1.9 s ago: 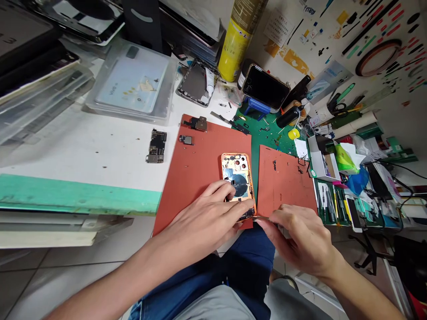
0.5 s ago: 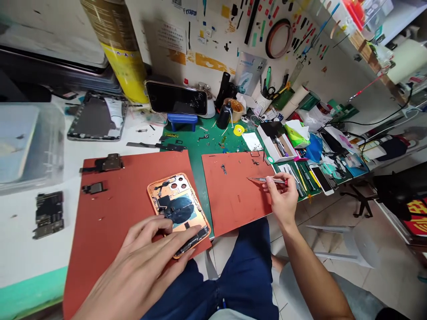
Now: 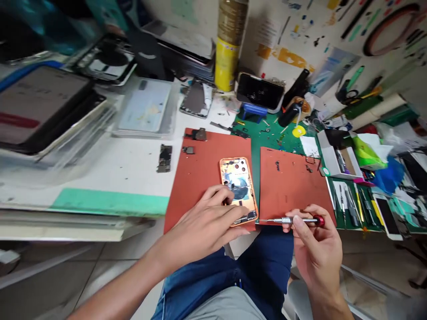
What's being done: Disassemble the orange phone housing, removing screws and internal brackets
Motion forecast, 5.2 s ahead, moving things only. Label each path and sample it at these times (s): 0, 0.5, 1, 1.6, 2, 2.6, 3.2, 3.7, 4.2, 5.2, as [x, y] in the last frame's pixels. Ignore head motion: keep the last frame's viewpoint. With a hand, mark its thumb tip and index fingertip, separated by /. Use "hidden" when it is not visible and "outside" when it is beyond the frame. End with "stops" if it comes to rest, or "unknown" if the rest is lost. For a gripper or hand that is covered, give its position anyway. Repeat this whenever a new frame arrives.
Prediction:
silver screwdriver with red cap: [295, 220] [278, 223] [283, 229] [281, 231] [282, 231] [297, 232] [277, 222] [271, 221] [266, 220] [257, 222]
left hand: [246, 229]/[251, 215] [240, 225]/[239, 218] [239, 221]/[239, 217] [238, 222]/[241, 218] [240, 222]/[242, 216] [239, 228]/[239, 217] [233, 221]/[232, 223] [231, 222]/[233, 222] stops
right hand: [296, 219]/[305, 213] [278, 222]/[287, 215] [280, 230]/[292, 224] [278, 236]/[291, 229] [275, 233]/[289, 229] [290, 233]/[309, 229] [269, 224]/[275, 215] [265, 226]/[267, 217] [261, 225]/[261, 215] [252, 220]/[247, 225]

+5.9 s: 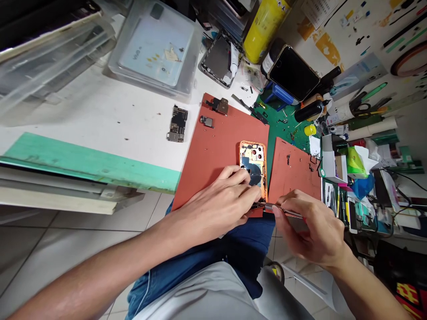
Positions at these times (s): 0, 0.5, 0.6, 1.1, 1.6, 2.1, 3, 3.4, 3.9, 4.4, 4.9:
silver screwdriver with red cap: [284, 211] [283, 211] [283, 211] [283, 212] [282, 211] [284, 211] [290, 211] [305, 210] [300, 208] stops
left hand: [241, 209]/[250, 205] [241, 204]/[251, 206] [241, 206]/[250, 207] [241, 205]/[251, 205] [242, 207]/[250, 206] [240, 207]/[249, 206] [241, 206]/[247, 207] [251, 207]/[259, 204] [249, 208]/[261, 204] [253, 208]/[258, 203] [255, 207]/[261, 204]
right hand: [278, 208]/[278, 213] [276, 209]/[279, 215] [278, 209]/[278, 216] [278, 210]/[275, 216] [277, 210]/[277, 214] [276, 208]/[277, 217] [279, 206]/[285, 215] [298, 206]/[308, 211] [293, 203]/[303, 212] [291, 212]/[291, 214] [287, 205]/[292, 209]

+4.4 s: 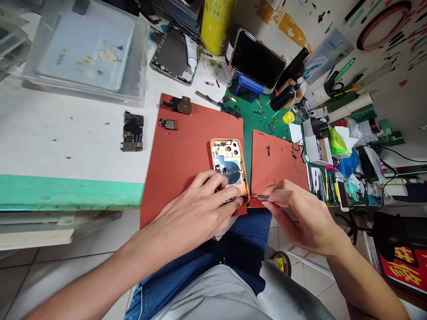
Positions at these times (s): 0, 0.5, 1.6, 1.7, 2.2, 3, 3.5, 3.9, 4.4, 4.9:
silver screwdriver with red cap: [274, 200] [275, 199] [276, 198] [276, 198] [281, 205] [275, 207] stops
right hand: [270, 205]/[267, 209] [264, 199]/[268, 203] [264, 194]/[268, 205] [264, 196]/[268, 204] [276, 200]/[284, 207] [273, 214]/[266, 214] [266, 205]/[268, 211] [269, 204]/[269, 214] [268, 202]/[269, 208] [268, 203]/[269, 210]

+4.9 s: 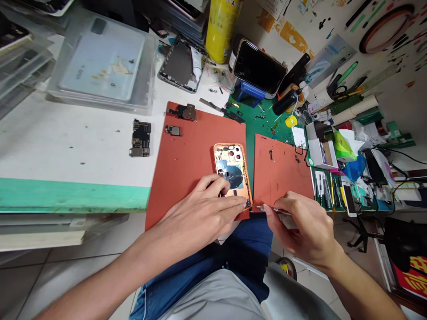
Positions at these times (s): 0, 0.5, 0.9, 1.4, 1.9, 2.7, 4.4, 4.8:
orange phone housing: [233, 177] [232, 176] [232, 178] [232, 178] [232, 178] [232, 177] hidden [241, 176]
silver screwdriver with red cap: [278, 211] [280, 213] [279, 216] [277, 215] [272, 213] [271, 218] [313, 182] [313, 182]
left hand: [235, 212]/[247, 209] [233, 211]/[248, 206] [231, 213]/[245, 208] [226, 212]/[239, 208] [226, 213]/[237, 211] [223, 212]/[239, 209] unknown
right hand: [270, 208]/[271, 215] [272, 207]/[272, 218] [273, 207]/[280, 216] [266, 208]/[273, 217] [264, 219]/[262, 223] [262, 211]/[262, 228] [323, 187]/[314, 184] [309, 192]/[304, 189]

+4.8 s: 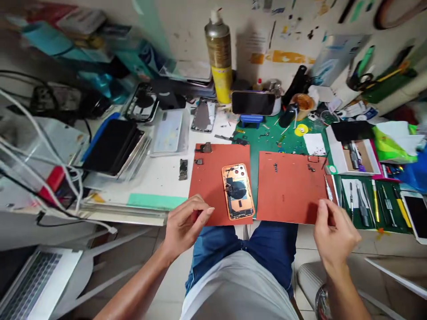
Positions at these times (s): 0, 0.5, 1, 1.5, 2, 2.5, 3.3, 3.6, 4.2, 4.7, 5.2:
orange phone housing: [238, 191] [238, 191] [240, 191] [238, 195] [238, 203] [237, 204] [235, 200] [234, 199] [235, 199] [237, 201] [230, 198]
small dark metal bracket: [276, 167] [276, 167] [276, 167] [276, 167] [276, 167] [276, 167] [276, 167] [276, 168] [265, 170] [231, 180] [217, 179]
left hand: [210, 209]/[214, 214] [229, 223]/[232, 213] [231, 220]/[234, 212] [227, 221]/[227, 209] [229, 217]/[237, 208] [220, 209]/[223, 191] [224, 190]/[227, 181] [226, 194]/[229, 181] [231, 197]/[227, 181] [226, 203]/[226, 187] [204, 189]/[214, 178]
right hand: [318, 205]/[316, 201] [254, 207]/[255, 206] [246, 205]/[251, 208] [244, 207]/[246, 210] [243, 223]/[246, 219] [246, 222]/[245, 221] [280, 170]/[278, 170] [281, 173]/[278, 173] [266, 172]/[267, 178] [229, 180]/[236, 184] [212, 176]/[229, 183]

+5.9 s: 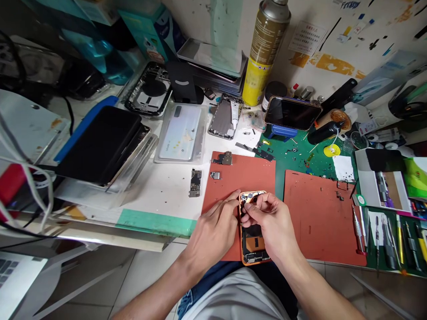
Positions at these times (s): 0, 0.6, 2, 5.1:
orange phone housing: [254, 228] [254, 227] [256, 226] [280, 226]
left hand: [229, 212]/[241, 203] [228, 214]/[244, 203] [225, 216]/[241, 209] [263, 235]/[278, 220]
right hand: [242, 202]/[259, 211] [240, 199]/[258, 209] [248, 193]/[244, 197] [404, 257]/[389, 254]

